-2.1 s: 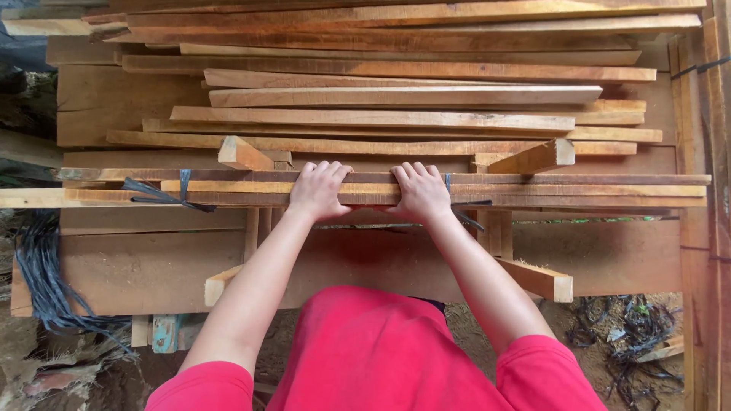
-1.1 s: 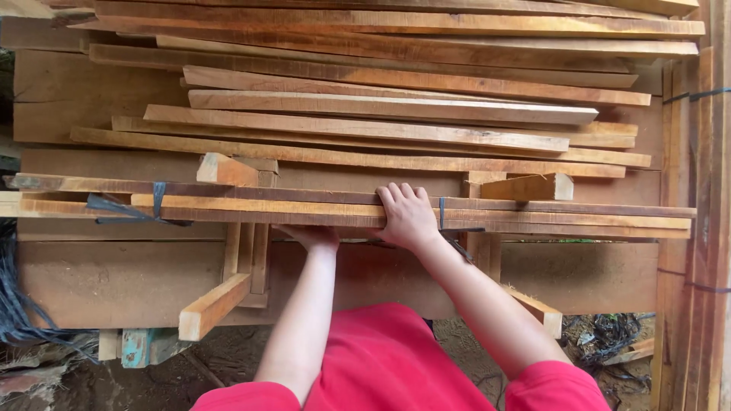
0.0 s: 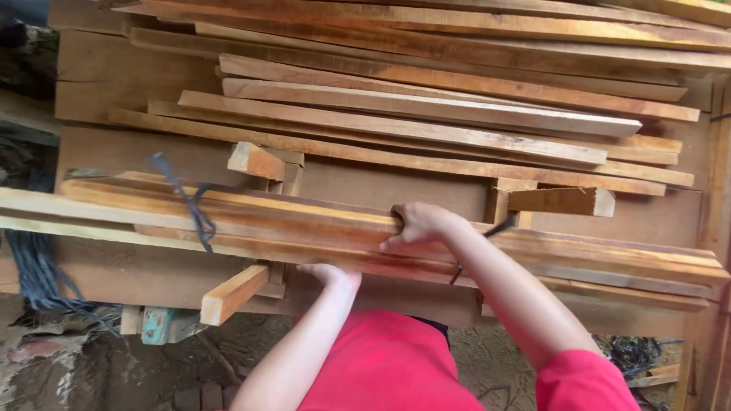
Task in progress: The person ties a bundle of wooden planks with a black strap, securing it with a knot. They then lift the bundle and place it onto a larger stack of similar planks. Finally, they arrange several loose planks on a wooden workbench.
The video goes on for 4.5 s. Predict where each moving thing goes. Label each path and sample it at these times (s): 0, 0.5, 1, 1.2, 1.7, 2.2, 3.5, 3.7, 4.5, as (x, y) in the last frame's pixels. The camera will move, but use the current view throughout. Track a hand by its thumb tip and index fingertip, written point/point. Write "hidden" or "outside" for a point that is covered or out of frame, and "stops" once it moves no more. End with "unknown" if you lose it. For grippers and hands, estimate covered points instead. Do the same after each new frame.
bundle of wooden planks tied with black straps: (360, 240) (352, 236) (352, 235) (351, 240) (350, 232) (356, 237) (344, 231) (340, 225) (352, 360)
left hand: (293, 254)/(312, 248) (317, 233)/(329, 232) (323, 230)/(334, 233) (316, 236)/(333, 235) (315, 228)/(331, 228) (314, 231)/(326, 232) (262, 236)/(285, 234) (251, 237)/(277, 227) outside/(237, 316)
right hand: (388, 250)/(398, 224) (370, 221)/(383, 190) (364, 247)/(390, 203) (383, 279)/(391, 228) (372, 272)/(388, 218) (390, 234)/(414, 208) (391, 215)/(401, 217) (395, 208)/(408, 208) (521, 394)/(546, 338)

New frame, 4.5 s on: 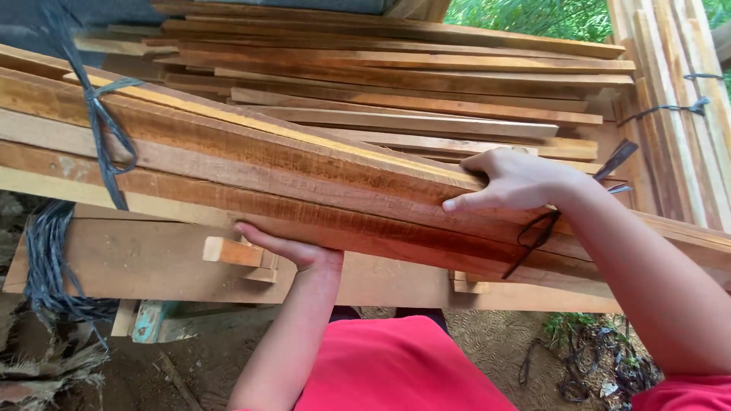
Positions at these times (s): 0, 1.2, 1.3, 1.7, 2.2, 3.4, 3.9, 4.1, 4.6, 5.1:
bundle of wooden planks tied with black straps: (337, 194) (727, 209) (726, 202) outside outside outside outside outside outside outside
left hand: (229, 220)/(258, 190) (652, 188)/(621, 183) (658, 190)/(626, 188) (686, 189)/(656, 196) (695, 151)/(672, 164) outside/(691, 135) (704, 179)/(681, 156) (711, 176)/(686, 152) (706, 177)/(684, 156) (698, 172)/(675, 155)
right hand: (452, 213)/(471, 197) outside outside outside outside outside/(729, 240) outside (725, 271)/outside (723, 280)/outside (716, 275)/outside

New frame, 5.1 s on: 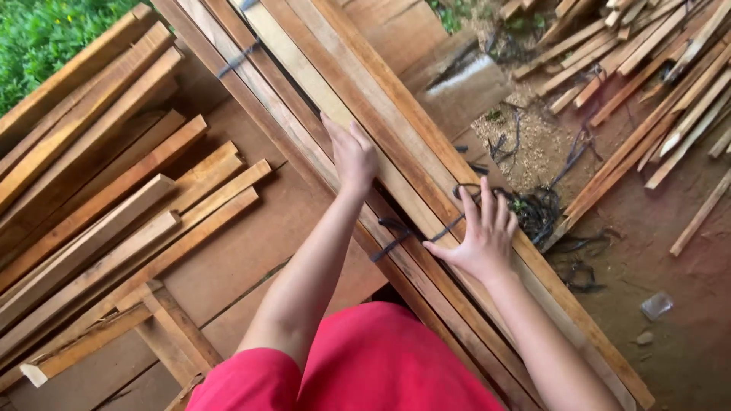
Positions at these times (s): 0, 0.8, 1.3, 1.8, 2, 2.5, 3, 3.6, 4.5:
bundle of wooden planks tied with black straps: (388, 143) (397, 144) (385, 131) (395, 141) (391, 136) (385, 132) (426, 146) stops
left hand: (353, 124)/(323, 114) (353, 129)/(324, 118) (355, 131)/(327, 120) (323, 176)/(283, 177) (326, 192)/(310, 193) (325, 186)/(310, 185) (303, 197)/(288, 188) (122, 295)/(103, 284) outside
right hand: (425, 246)/(460, 189) (431, 158)/(445, 152) (420, 147)/(436, 156) (408, 165)/(447, 129) (401, 165)/(441, 139) (404, 148)/(434, 122) (358, 214)/(362, 187) (232, 297)/(228, 268) outside

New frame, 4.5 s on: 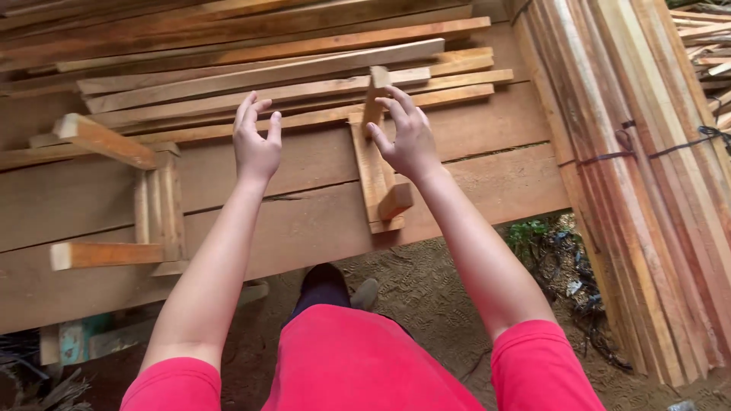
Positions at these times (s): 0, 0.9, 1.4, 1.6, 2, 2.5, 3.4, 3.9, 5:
long orange wooden plank with a knot: (223, 9) (223, 9) (223, 9) (223, 9) (223, 9) (223, 9) (294, 65) (300, 136) (300, 136)
long dark brown plank with a jagged end: (257, 12) (257, 12) (257, 12) (257, 12) (257, 12) (257, 12) (257, 12) (257, 12) (282, 72)
left hand: (278, 115)/(271, 104) (134, 118)/(131, 129) (134, 122)/(133, 127) (133, 122)/(131, 127) (135, 127)/(134, 131) (226, 97)/(215, 80) (223, 89)/(220, 74) (223, 93)/(216, 98) (207, 88)/(200, 77)
right hand: (369, 127)/(376, 103) (347, 103)/(363, 96) (335, 103)/(352, 97) (335, 103)/(351, 96) (341, 103)/(356, 96) (273, 84)/(292, 65) (312, 62)/(316, 31) (311, 71)/(315, 60) (290, 60)/(287, 37)

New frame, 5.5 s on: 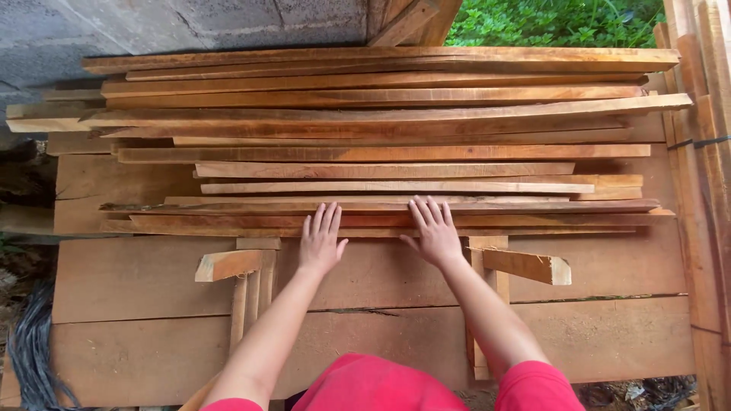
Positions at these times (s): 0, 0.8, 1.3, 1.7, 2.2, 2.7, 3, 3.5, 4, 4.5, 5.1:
long orange wooden plank with a knot: (394, 220) (394, 220) (389, 226) (378, 215) (357, 315) (355, 275) (339, 269) (354, 274) (349, 309) (341, 332) (342, 330)
long dark brown plank with a jagged end: (383, 207) (363, 218) (374, 204) stops
left hand: (345, 241)/(338, 208) (332, 231)/(333, 210) (324, 236)/(325, 218) (281, 225)/(282, 200) (332, 343)/(317, 319) (325, 290)/(315, 270) (328, 280)/(327, 263) (335, 285)/(328, 269) (338, 313)/(325, 302) (328, 339)/(315, 326) (313, 342)/(299, 329)
right hand: (401, 237)/(411, 202) (408, 227)/(411, 212) (416, 237)/(418, 218) (409, 235)/(417, 210) (368, 347)/(386, 314) (383, 296)/(400, 273) (386, 284)/(397, 266) (385, 279)/(400, 268) (389, 311)/(406, 308) (382, 338)/(400, 331) (386, 346)/(399, 326)

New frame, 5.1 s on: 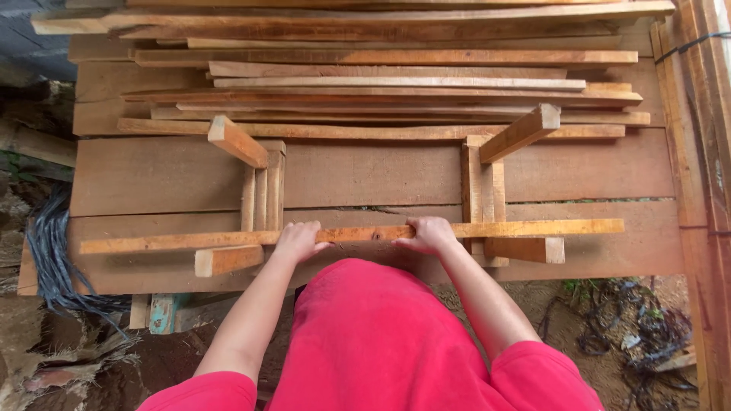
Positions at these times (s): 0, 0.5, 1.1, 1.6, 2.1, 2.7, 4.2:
long orange wooden plank with a knot: (354, 234) (356, 242) (358, 235) (355, 238) (352, 239) (351, 243) (345, 247)
left hand: (327, 244)/(313, 234) (330, 253)/(316, 242) (342, 241)/(330, 224) (339, 247)/(329, 234) (340, 246)/(329, 236) (341, 249)/(331, 238) (346, 252)/(329, 247)
right hand: (397, 244)/(410, 230) (396, 253)/(409, 241) (398, 240)/(407, 227) (404, 242)/(422, 236) (401, 244)/(419, 238) (403, 247)/(413, 235) (409, 247)/(429, 249)

